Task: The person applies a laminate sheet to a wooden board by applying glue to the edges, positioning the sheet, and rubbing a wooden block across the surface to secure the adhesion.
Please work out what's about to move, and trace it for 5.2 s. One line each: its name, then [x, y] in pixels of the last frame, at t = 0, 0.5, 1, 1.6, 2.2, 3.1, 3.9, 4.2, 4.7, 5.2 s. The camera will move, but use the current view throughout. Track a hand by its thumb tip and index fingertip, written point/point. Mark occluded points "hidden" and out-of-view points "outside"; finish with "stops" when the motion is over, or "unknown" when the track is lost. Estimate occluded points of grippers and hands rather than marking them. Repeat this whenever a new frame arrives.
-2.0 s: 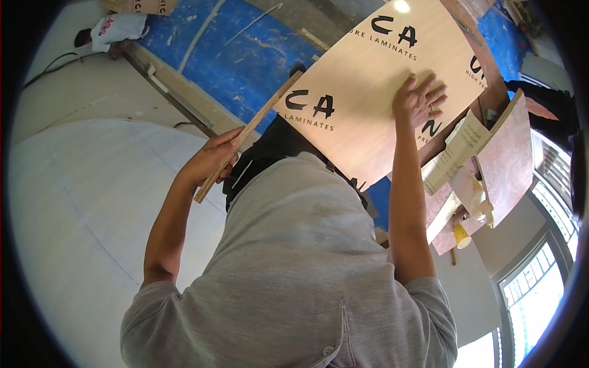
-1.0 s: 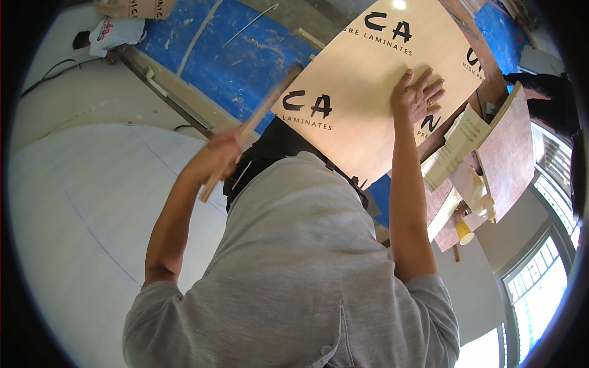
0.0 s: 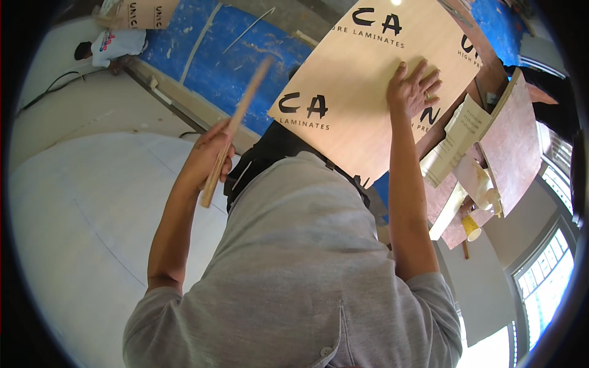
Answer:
long wooden block: [233, 131] [269, 66] [303, 47] [323, 15] [336, 5] outside outside outside outside outside
left hand: [231, 134]/[235, 125] [262, 69]/[270, 59] [301, 48]/[300, 43] [330, 15]/[331, 12] [346, 3]/[344, 4] outside outside outside outside [322, 11]/[325, 2]

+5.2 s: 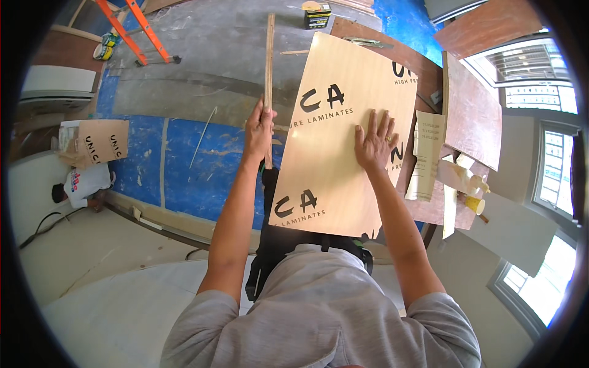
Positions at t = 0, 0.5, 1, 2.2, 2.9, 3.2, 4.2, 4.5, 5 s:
long wooden block: [269, 90] [295, 94] [274, 83] [260, 132] [274, 155] [276, 165] [222, 213] [217, 207] [301, 98]
laminated wooden board with black lettering: [346, 133] [346, 133] [346, 133] [346, 133] [346, 133] [346, 133] [343, 138] [342, 139] [320, 115]
left hand: [270, 109]/[267, 96] [286, 110]/[287, 101] [273, 102]/[271, 90] [253, 157]/[252, 142] [264, 181]/[260, 165] [259, 198]/[256, 181] [220, 223]/[219, 216] [217, 220]/[212, 213] [304, 169]/[294, 125]

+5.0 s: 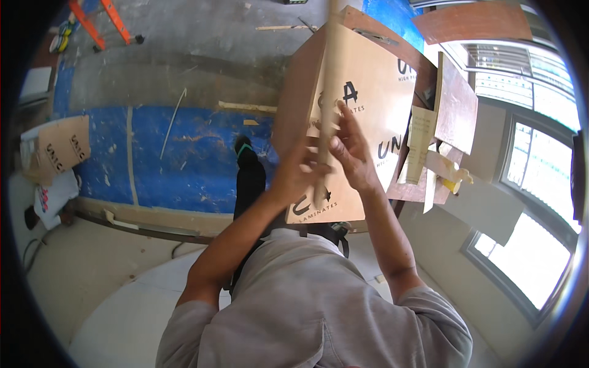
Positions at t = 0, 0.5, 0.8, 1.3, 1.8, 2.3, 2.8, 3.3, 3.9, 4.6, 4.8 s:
long wooden block: [330, 101] [409, 162] [400, 153] [402, 145] [404, 148] [405, 154] stops
laminated wooden board with black lettering: [354, 124] [360, 131] [355, 130] [352, 129] [350, 129] [349, 129] [359, 131] [358, 130] [357, 138] [355, 147] [348, 142]
left hand: [331, 172]/[316, 126] [329, 101]/[308, 68] [315, 94]/[302, 64] [317, 83]/[302, 59] [303, 64]/[304, 65] [303, 61]/[304, 65] [305, 71]/[301, 63] [300, 90]/[295, 80] [294, 142]/[286, 127] [281, 202]/[274, 190] [261, 221]/[257, 213]
right hand: [337, 131]/[333, 110] [408, 160]/[405, 162] [399, 155]/[399, 154] [398, 152]/[409, 147] [402, 154]/[412, 151] [386, 158]/[398, 148] [368, 167]/[377, 153] [367, 165]/[377, 151] [366, 164]/[378, 148] stops

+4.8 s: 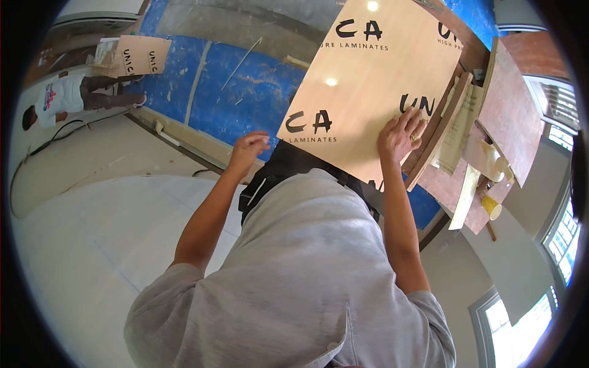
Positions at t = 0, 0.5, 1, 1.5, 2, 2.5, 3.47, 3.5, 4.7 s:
laminated wooden board with black lettering: [372, 85] [372, 83] [373, 79] [384, 86] [374, 81] [374, 83] [376, 84] [375, 83] [380, 82]
left hand: [264, 139]/[266, 134] [284, 131]/[288, 129] [309, 99]/[310, 91] [340, 47]/[340, 51] [345, 31]/[347, 38] [334, 43]/[337, 47] [310, 100]/[313, 101] [308, 105]/[310, 105] [310, 110]/[310, 111]
right hand: [395, 119]/[411, 109] [392, 143]/[409, 131] [383, 157]/[403, 147] [374, 193]/[368, 189] [356, 177]/[354, 173] [347, 177]/[346, 177] [321, 182]/[321, 184] [319, 182]/[320, 184] [322, 195]/[326, 197]

